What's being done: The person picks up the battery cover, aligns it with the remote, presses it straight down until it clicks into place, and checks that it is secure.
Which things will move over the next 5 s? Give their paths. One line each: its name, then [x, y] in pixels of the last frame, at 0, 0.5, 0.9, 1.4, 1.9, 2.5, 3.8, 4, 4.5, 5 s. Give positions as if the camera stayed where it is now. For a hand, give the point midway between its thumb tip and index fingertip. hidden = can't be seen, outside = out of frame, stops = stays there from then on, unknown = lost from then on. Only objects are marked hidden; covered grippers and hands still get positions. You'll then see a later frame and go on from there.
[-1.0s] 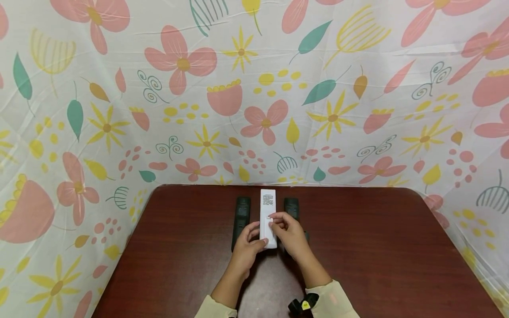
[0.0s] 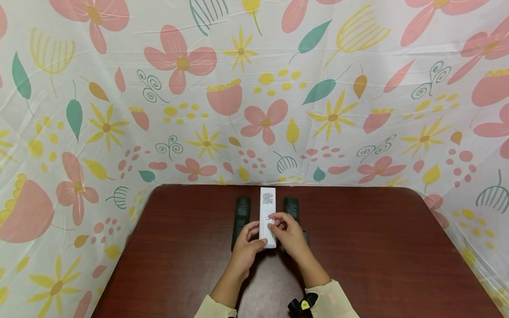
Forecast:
right hand: [277, 221] [283, 213] [282, 212] [282, 213] [281, 214] [281, 215] [280, 218] [280, 219] [279, 223] [278, 225]

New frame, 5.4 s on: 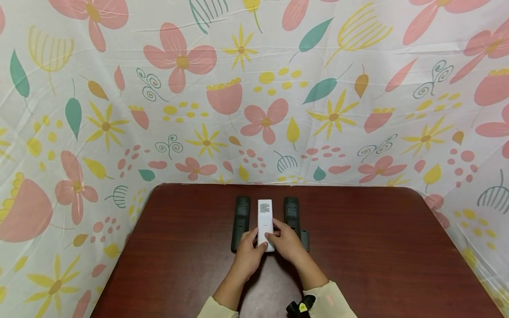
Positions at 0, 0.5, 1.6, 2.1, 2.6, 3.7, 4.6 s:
left hand: [271, 234] [270, 235] [270, 236] [270, 236] [267, 230] [276, 229] [291, 237]
right hand: [277, 226] [277, 228] [275, 231] [275, 231] [275, 228] [286, 222] [299, 225]

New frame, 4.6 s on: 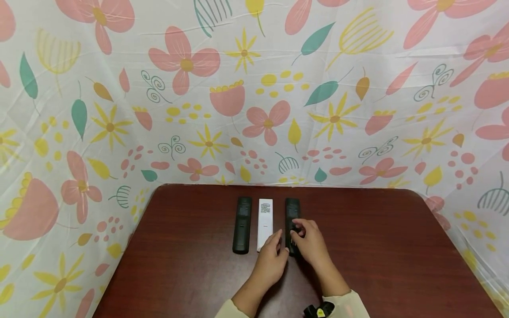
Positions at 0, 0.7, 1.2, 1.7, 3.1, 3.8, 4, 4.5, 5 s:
left hand: [292, 237] [297, 242] [299, 243] [297, 244] [298, 243] [302, 243] [301, 243] [299, 241] [295, 239]
right hand: [300, 226] [310, 228] [315, 232] [315, 233] [311, 236] [311, 240] [311, 239] [310, 237] [307, 232]

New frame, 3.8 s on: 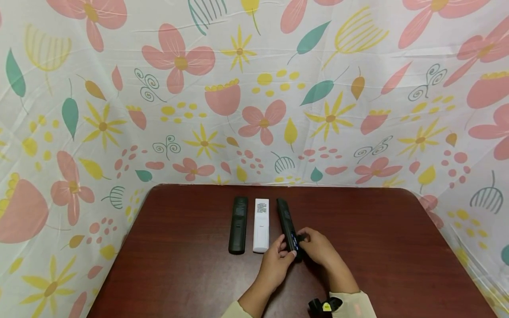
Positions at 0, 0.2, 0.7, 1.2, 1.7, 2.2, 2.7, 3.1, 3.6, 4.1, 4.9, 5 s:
black remote control: [287, 226] [287, 226] [286, 225] [283, 222] [278, 219] [276, 216] stops
black battery cover: [301, 238] [301, 239] [300, 239] [297, 236] [293, 231] [292, 227] [290, 221] [284, 220] [280, 222] [278, 225] stops
left hand: [298, 243] [297, 242] [295, 241] [291, 238] [286, 235] [283, 233] stops
right hand: [307, 239] [307, 239] [306, 236] [303, 232] [299, 227] [297, 223] [296, 214] [290, 214] [287, 216] [285, 218] stops

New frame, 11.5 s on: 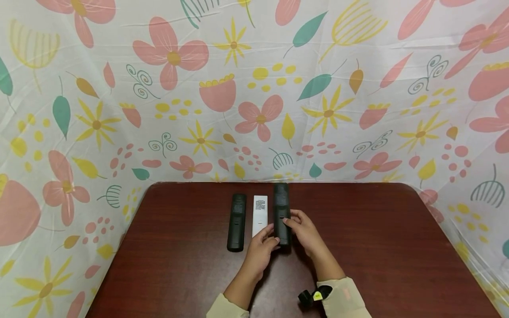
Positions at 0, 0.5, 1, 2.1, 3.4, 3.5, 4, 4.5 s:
left hand: [285, 230] [287, 233] [289, 235] [291, 238] [293, 239] unknown
right hand: [294, 213] [295, 216] [295, 217] [295, 220] [296, 222] stops

